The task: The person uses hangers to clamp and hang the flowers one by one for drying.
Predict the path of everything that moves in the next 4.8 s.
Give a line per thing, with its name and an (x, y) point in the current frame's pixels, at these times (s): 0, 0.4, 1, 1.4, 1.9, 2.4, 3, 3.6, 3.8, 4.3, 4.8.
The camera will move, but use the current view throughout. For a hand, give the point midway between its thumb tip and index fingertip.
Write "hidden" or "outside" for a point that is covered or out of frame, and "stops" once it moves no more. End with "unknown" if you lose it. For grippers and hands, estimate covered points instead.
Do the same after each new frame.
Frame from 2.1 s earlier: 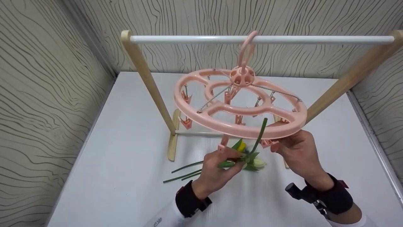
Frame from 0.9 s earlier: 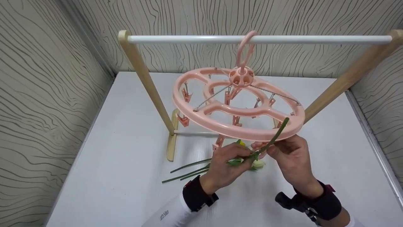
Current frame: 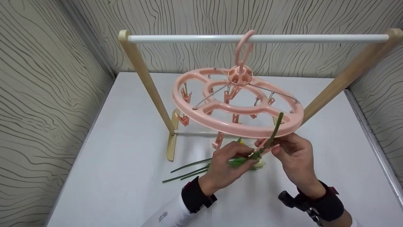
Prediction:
white tulip: (258, 153) (269, 150) (282, 142) (280, 135) (283, 124) (284, 111) stops
left hand: (259, 163) (248, 165) (233, 170) (226, 171) (217, 170) (214, 172) (207, 179) (205, 180) (205, 180) (206, 177) (208, 173)
right hand: (273, 144) (284, 140) (291, 133) (293, 126) (299, 138) (253, 172) (237, 170) (239, 169) (241, 170) (248, 172) (255, 174)

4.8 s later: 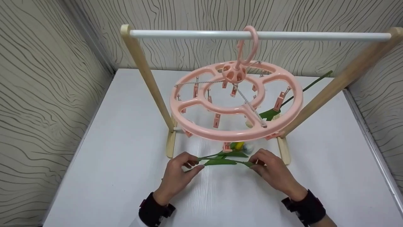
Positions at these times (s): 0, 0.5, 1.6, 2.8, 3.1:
white tulip: (227, 162) (232, 167) (230, 169) stops
left hand: (208, 170) (227, 171) (231, 170) (232, 171) (233, 172)
right hand: (255, 172) (246, 177) (247, 177) (285, 123) (284, 128)

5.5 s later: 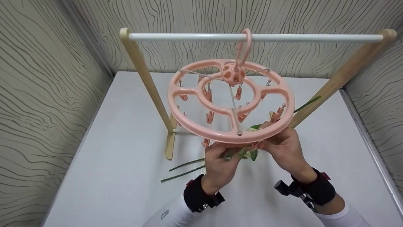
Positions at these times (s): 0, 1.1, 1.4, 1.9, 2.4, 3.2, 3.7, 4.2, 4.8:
white tulip: (248, 151) (263, 144) (267, 141) (273, 137) (281, 132) (282, 124) stops
pale blue tulip: (213, 156) (213, 156) (213, 156) (213, 156) (213, 156) (213, 157) (214, 154) (218, 161) (219, 164)
left hand: (251, 149) (247, 164) (240, 173) (222, 170) (204, 164) (202, 168) (201, 165) (206, 166) (210, 169)
right hand: (259, 138) (273, 133) (277, 131) (283, 128) (288, 130) (278, 158) (256, 171) (239, 172) (238, 174)

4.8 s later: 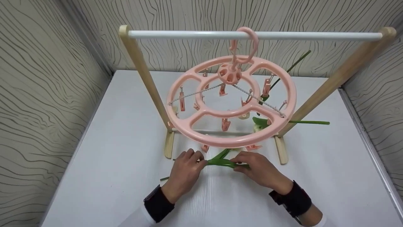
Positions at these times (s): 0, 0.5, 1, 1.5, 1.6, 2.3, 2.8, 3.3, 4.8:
pale blue tulip: (219, 163) (219, 165) (219, 165) (223, 164) (223, 164) (227, 164) stops
left hand: (210, 167) (213, 166) (213, 167) (207, 161) (206, 159) (220, 166) (224, 165) (226, 167) (226, 168)
right hand: (237, 172) (238, 177) (240, 177) (246, 176) (247, 176) (240, 175) (238, 174) (236, 175) (253, 148)

